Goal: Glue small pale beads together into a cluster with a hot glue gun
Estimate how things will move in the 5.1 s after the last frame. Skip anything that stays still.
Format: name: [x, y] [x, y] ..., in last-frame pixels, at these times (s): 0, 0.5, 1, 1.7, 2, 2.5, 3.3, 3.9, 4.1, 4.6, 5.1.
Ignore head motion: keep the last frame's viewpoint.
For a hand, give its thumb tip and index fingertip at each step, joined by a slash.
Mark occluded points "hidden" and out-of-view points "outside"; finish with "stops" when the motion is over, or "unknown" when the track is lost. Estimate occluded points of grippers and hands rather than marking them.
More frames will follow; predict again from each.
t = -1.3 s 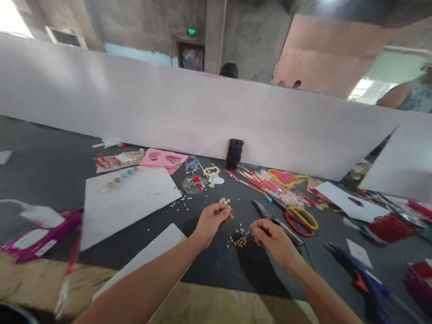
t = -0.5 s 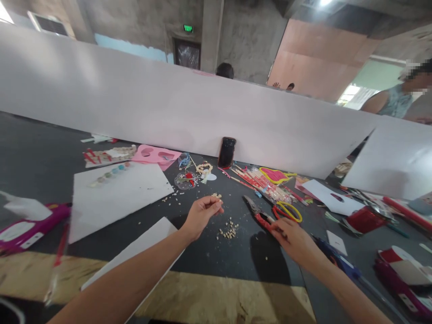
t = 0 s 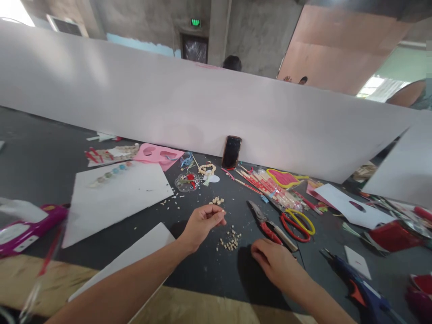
red-handled pruning shears: [269, 229] [269, 229] [269, 229] [269, 229] [264, 221] [275, 204] [242, 230] [242, 232] [242, 233] [243, 237] [243, 238]
right hand: [258, 251]/[255, 258] [238, 243]/[231, 227] [218, 258]/[219, 225] [262, 230]/[265, 228] [264, 219]/[268, 226] [274, 221]/[265, 208] [258, 244]/[243, 235] [256, 243]/[243, 236] [256, 244]/[244, 237] [251, 245]/[243, 222] [250, 246]/[244, 226]

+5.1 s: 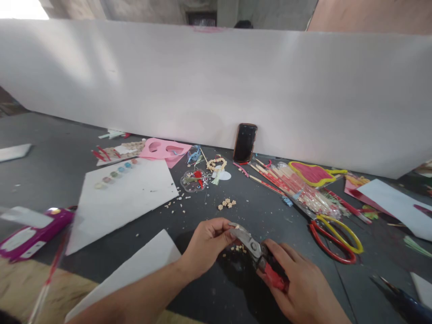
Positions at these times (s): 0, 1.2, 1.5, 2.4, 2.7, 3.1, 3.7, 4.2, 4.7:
left hand: [239, 231]/[240, 238] [240, 236]/[243, 244] [241, 235]/[241, 235] [239, 241]/[241, 245] [240, 237]/[242, 241] [239, 236]/[240, 238] [241, 237]/[243, 243] stops

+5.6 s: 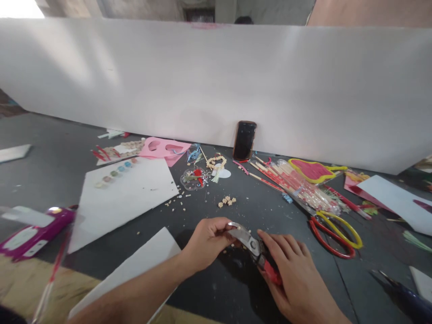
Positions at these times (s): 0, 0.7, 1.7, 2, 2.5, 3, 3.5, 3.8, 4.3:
red-handled pruning shears: [261, 253] [261, 256] [272, 248] [287, 227] [289, 226] stops
small pale wooden piece: [234, 227] [235, 229] [236, 227] [238, 225] [234, 220] [223, 207] stops
left hand: [239, 235]/[242, 238] [235, 238]/[242, 241] [238, 227]/[240, 238] [238, 227]/[238, 231] [234, 222]/[233, 224] [224, 208]/[227, 212] stops
right hand: [269, 266]/[257, 233] [268, 267]/[256, 230] [271, 256]/[266, 228] [280, 234]/[289, 213] [288, 226]/[283, 213] [260, 173]/[261, 169] unknown

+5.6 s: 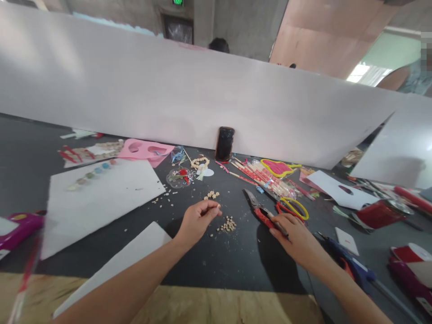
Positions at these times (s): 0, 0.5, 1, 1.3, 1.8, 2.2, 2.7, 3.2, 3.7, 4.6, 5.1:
red-handled pruning shears: [263, 213] [262, 212] [268, 203] [255, 213] [246, 223] [245, 224] [245, 224] [244, 228] stops
right hand: [273, 228]/[271, 222] [261, 218]/[266, 219] [266, 208]/[269, 216] [256, 222]/[252, 214] [251, 232]/[244, 224] [251, 232]/[244, 225] [254, 231]/[246, 221] [251, 236]/[243, 218] [252, 231]/[244, 217] [256, 234]/[243, 211] [259, 237]/[244, 217]

